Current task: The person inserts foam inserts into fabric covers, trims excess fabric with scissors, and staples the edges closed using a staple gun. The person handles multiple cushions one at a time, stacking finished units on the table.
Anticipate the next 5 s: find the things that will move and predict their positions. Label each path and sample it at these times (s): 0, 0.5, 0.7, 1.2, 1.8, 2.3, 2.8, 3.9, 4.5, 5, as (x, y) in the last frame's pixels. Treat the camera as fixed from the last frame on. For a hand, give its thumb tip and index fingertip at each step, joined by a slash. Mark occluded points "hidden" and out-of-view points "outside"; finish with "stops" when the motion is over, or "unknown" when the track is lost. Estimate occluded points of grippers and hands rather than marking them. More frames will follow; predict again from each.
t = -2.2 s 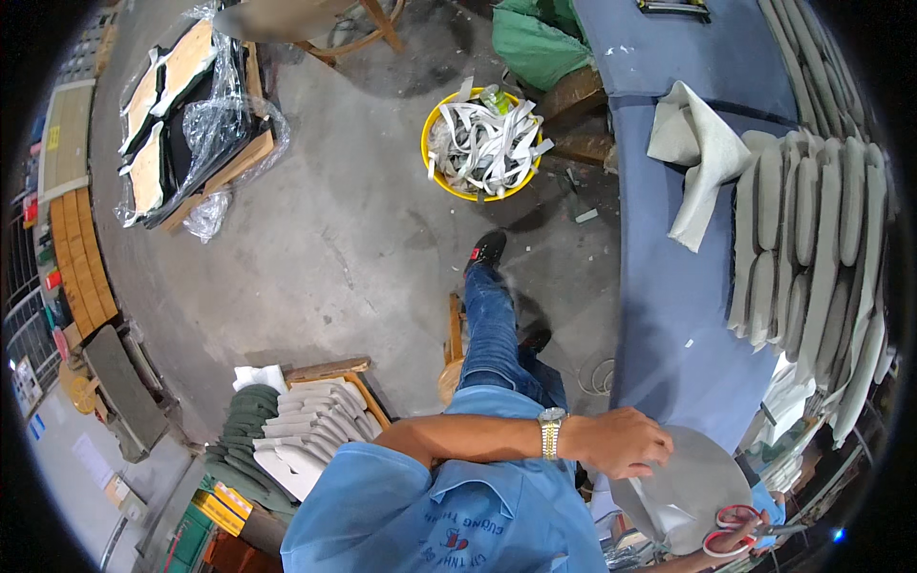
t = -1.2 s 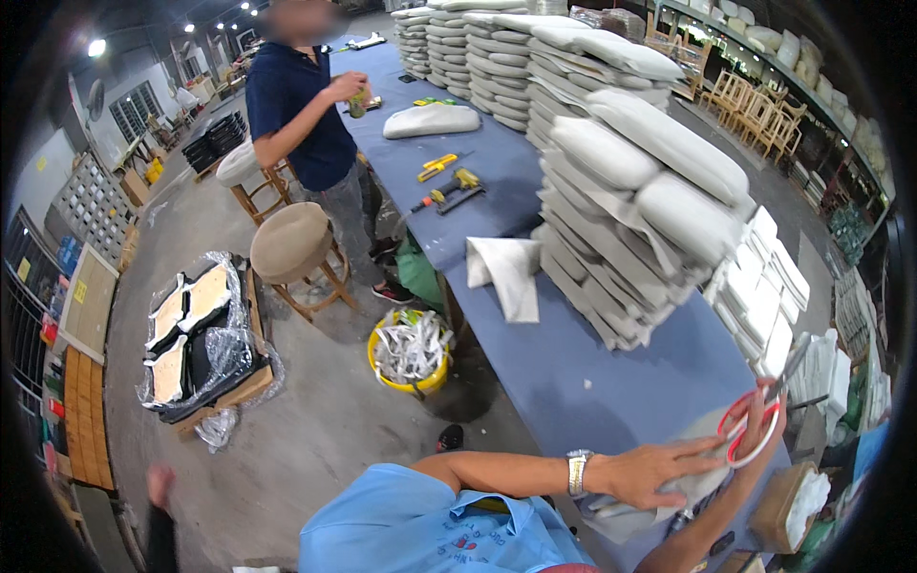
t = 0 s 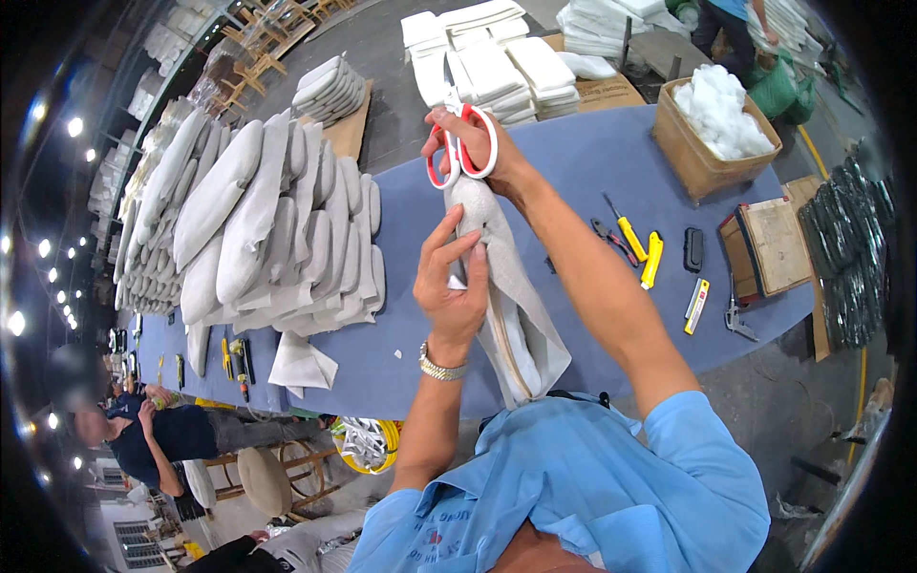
grey fabric-covered cushion: (502, 294) (523, 310) (530, 311) (477, 305) (432, 312) (422, 317) (420, 324) (426, 320) (417, 344) (422, 344)
red and white scissors: (458, 126) (448, 130) (457, 131) (565, 282) (461, 339) (454, 342) (463, 344) (467, 333) (560, 285) (556, 278)
left hand: (477, 250)/(473, 231) (483, 247)/(486, 230) (496, 249)/(505, 241) (434, 268)/(443, 249) (382, 287)/(382, 287) (380, 307)/(380, 306) (385, 312)/(382, 309) (391, 309)/(391, 308) (359, 313)/(365, 317) (380, 313)/(379, 313)
right hand: (431, 117)/(423, 127) (442, 111)/(431, 128) (451, 107)/(438, 124) (526, 335)/(507, 307) (443, 352)/(438, 369) (425, 369)/(437, 370) (428, 377)/(449, 377) (431, 365)/(450, 351) (543, 307)/(543, 281) (455, 326)/(419, 275)

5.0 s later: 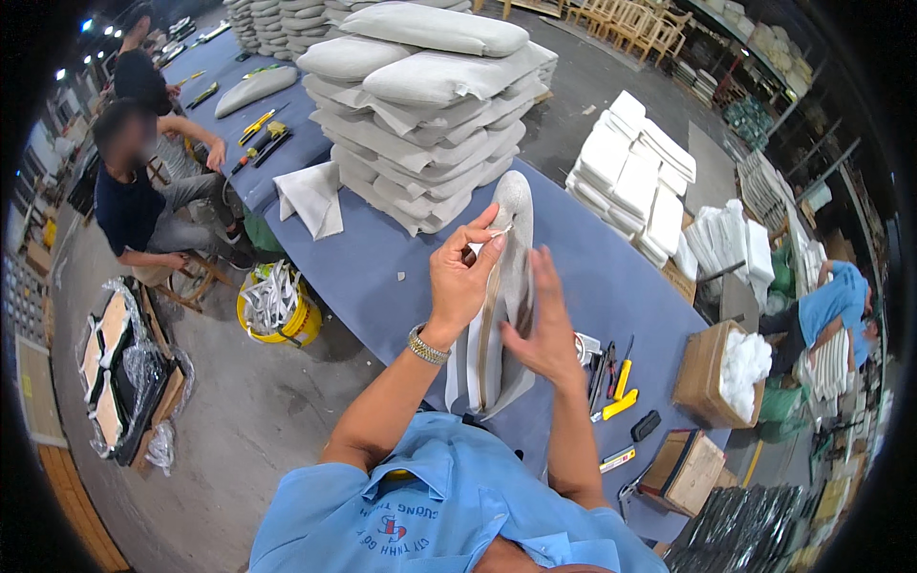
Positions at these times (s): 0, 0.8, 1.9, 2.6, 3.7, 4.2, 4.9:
grey fabric-covered cushion: (499, 294) (501, 295) (471, 374) (456, 376) (457, 361) (456, 361) (469, 358)
silver pneumatic staple gun: (589, 354) (589, 354) (589, 354) (589, 354) (589, 354) (594, 357) (555, 410)
left hand: (498, 242)/(497, 240) (477, 320)/(475, 261) (520, 371)/(540, 341) (540, 317)/(546, 312) (520, 388)/(536, 352) (524, 386)/(534, 354) (513, 389)/(536, 357)
right hand: (518, 308)/(546, 253) (575, 245)/(564, 261) (540, 361)/(546, 350) (525, 372)/(528, 366) (553, 388)/(551, 383) (577, 377)/(594, 371) (524, 430)/(536, 422)

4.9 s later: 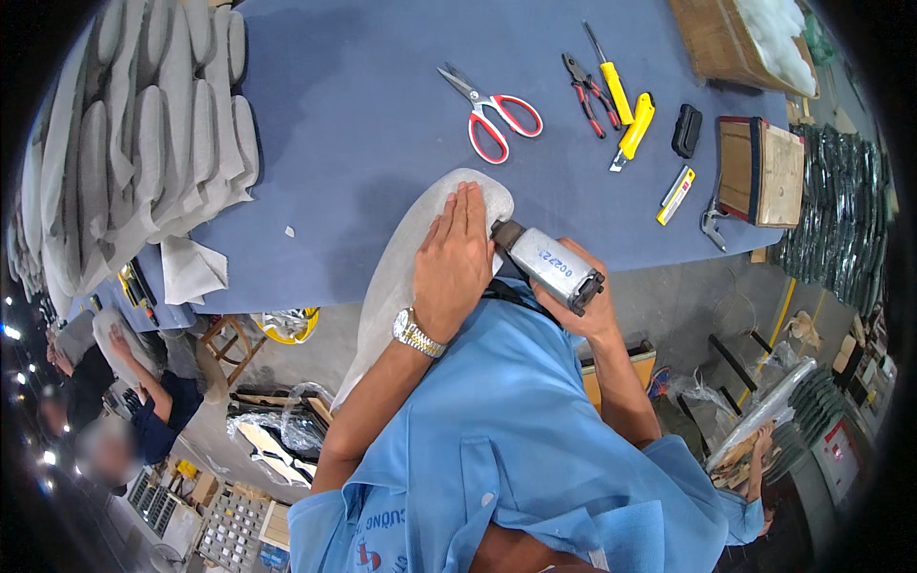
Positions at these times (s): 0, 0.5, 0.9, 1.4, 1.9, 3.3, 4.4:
grey fabric-covered cushion: (404, 272) (407, 265) (406, 261) (416, 261) (415, 281) (409, 257) (363, 226)
silver pneumatic staple gun: (546, 262) (543, 255) (536, 267) (542, 263) (575, 227) (572, 203) hidden
left hand: (484, 241)/(473, 186) (483, 237)/(469, 182) (469, 240)/(459, 186) (484, 231)/(468, 183) (512, 235)/(468, 191) (352, 334)/(355, 316) (362, 297)/(352, 301)
right hand: (533, 288)/(541, 263) (527, 274)/(538, 258) (520, 292)/(531, 263) (526, 287)/(532, 254) (576, 243)/(584, 216) (492, 141)/(481, 115) (469, 253)/(457, 233)

